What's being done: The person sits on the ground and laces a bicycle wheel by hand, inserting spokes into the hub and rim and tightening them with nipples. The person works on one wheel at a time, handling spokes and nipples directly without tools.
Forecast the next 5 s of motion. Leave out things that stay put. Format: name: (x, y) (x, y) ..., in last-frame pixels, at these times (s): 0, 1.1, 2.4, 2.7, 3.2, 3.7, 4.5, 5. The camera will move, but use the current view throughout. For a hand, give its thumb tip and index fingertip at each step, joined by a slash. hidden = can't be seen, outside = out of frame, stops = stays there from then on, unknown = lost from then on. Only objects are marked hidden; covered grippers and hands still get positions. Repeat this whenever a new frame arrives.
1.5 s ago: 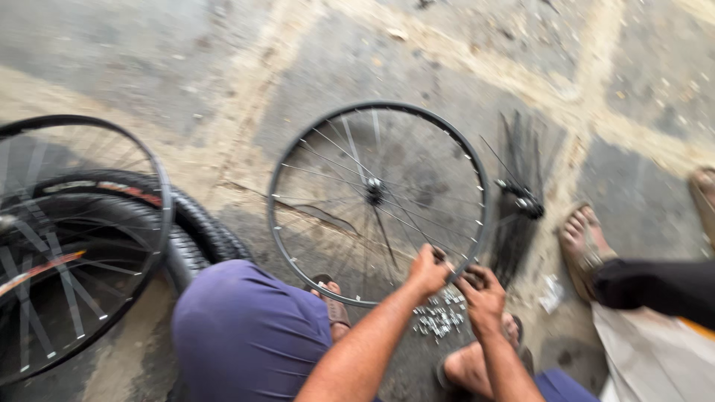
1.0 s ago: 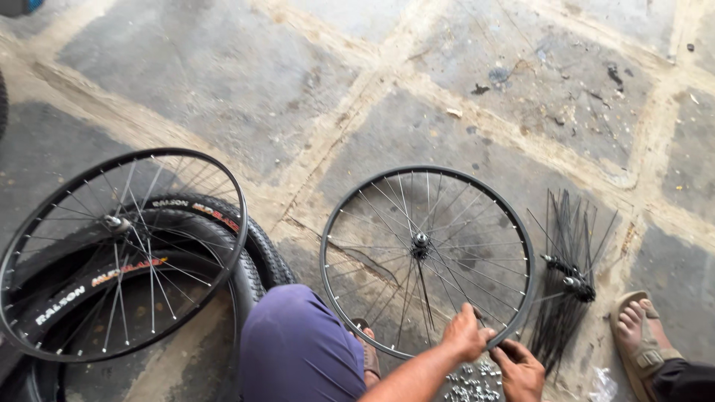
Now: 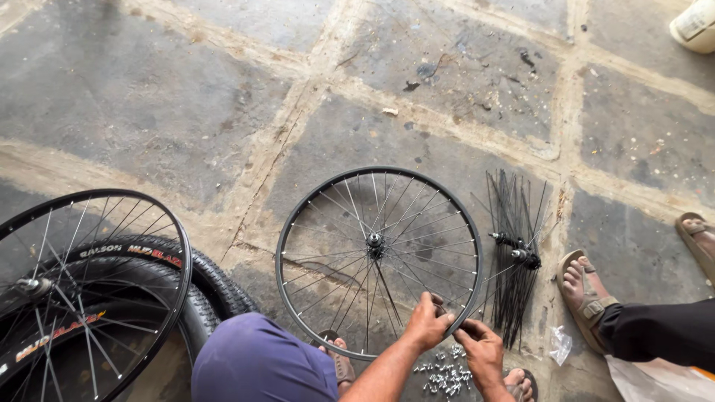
left hand: (466, 306)/(445, 289) (462, 307)/(437, 293) (385, 278)/(383, 273) (400, 260)/(397, 258) (373, 289)/(362, 279) (375, 294)/(370, 288) (438, 330)/(417, 313) (444, 323)/(433, 315)
right hand: (452, 321)/(452, 311) (455, 325)/(451, 315) (445, 329)/(456, 318) (444, 327)/(455, 316) (445, 317)/(455, 304) (445, 318)/(456, 304) (454, 324)/(460, 310) (422, 385)/(438, 347)

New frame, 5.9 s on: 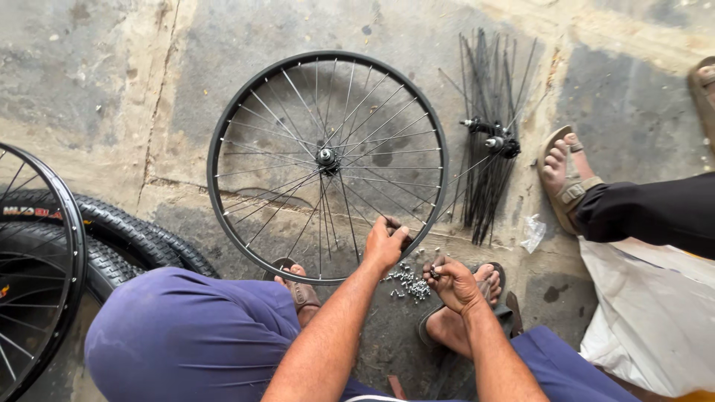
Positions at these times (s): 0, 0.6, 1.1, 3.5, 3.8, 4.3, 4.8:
small silver spoke nipple: (433, 270) (433, 253) hidden hidden hidden hidden hidden
left hand: (414, 216)/(404, 213) (414, 216)/(401, 211) (414, 225)/(399, 219) (406, 224)/(402, 212) (410, 242)/(408, 233) (409, 241)/(406, 238) (410, 241)/(405, 240)
right hand: (430, 263)/(429, 259) (429, 246)/(429, 239) (410, 238)/(411, 230) (401, 217)/(397, 204) (401, 237)/(396, 224) stops

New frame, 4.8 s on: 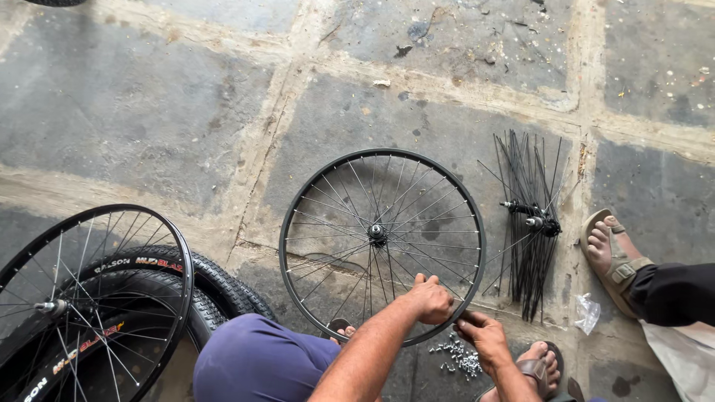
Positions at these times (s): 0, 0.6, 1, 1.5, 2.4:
left hand: (459, 313)/(454, 313) (452, 302)/(447, 300) (407, 291)/(396, 283) (438, 307)/(424, 299) (475, 310)/(464, 297)
right hand: (452, 313)/(449, 301) (450, 310)/(447, 299) (451, 303)/(453, 290) (452, 307)/(457, 302) (478, 332)/(474, 324)

